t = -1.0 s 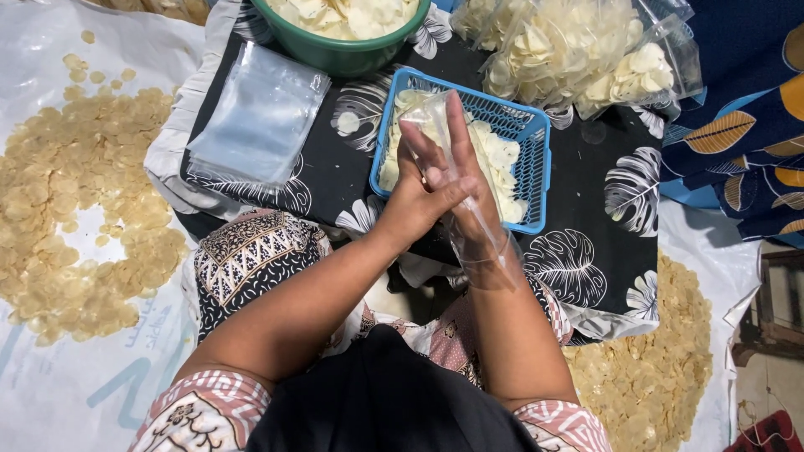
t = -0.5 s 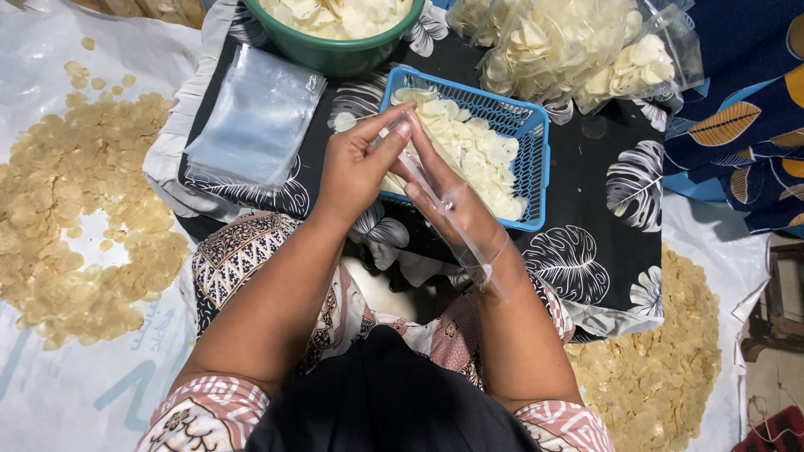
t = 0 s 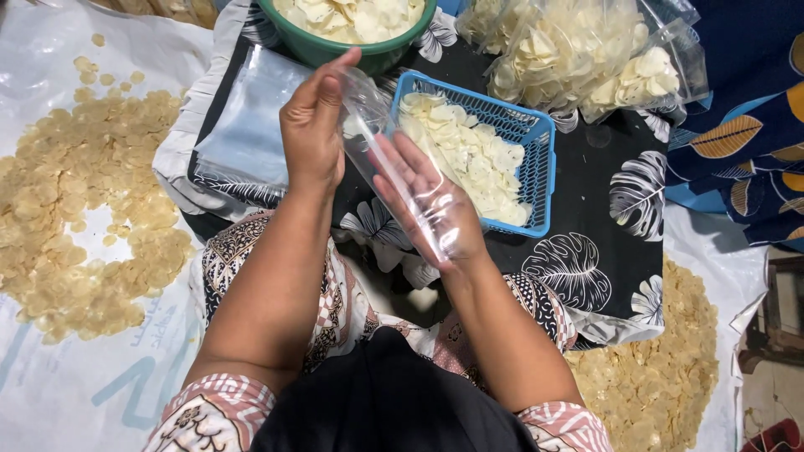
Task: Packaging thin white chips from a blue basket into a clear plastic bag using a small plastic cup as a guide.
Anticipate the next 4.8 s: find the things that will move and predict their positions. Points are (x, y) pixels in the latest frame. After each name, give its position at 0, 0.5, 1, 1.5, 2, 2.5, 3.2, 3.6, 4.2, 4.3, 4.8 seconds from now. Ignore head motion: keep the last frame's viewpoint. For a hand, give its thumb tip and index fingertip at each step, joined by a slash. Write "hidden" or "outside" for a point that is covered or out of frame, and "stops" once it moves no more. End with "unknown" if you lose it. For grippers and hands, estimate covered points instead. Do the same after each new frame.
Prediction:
clear plastic bag: (400, 169) (419, 141) (407, 141) (448, 160) (494, 145) (503, 149) (499, 150) (468, 168) (423, 185) (394, 159) (395, 97)
left hand: (334, 81)/(348, 61) (396, 123)/(347, 87) (412, 150)/(348, 80) (471, 198)/(406, 107) (477, 237)/(506, 219) (502, 267)/(509, 255) (505, 279)/(520, 263) (412, 135)/(404, 90) (390, 111)/(398, 89) (340, 85)/(351, 75) (313, 73)/(309, 45)
right hand: (427, 172)/(395, 134) (398, 177)/(409, 126) (389, 187)/(390, 144) (461, 136)/(446, 99) (515, 124)/(509, 93) (514, 122)/(537, 73) (508, 118)/(527, 63) (470, 142)/(470, 83) (408, 151)/(411, 98) (395, 169)/(379, 130) (464, 142)/(470, 101)

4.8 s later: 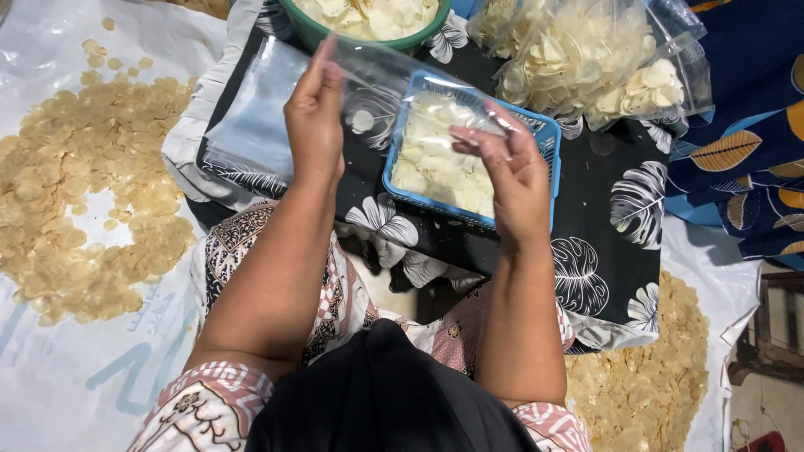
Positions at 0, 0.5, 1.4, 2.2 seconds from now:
clear plastic bag: (415, 98) (417, 140) (432, 130) (395, 103)
left hand: (335, 69)/(332, 41) (413, 204)/(422, 86) (432, 173)/(411, 88) (408, 155)/(368, 63)
right hand: (482, 145)/(489, 105) (454, 198)/(415, 184) (459, 139)/(451, 119) (462, 176)/(458, 178)

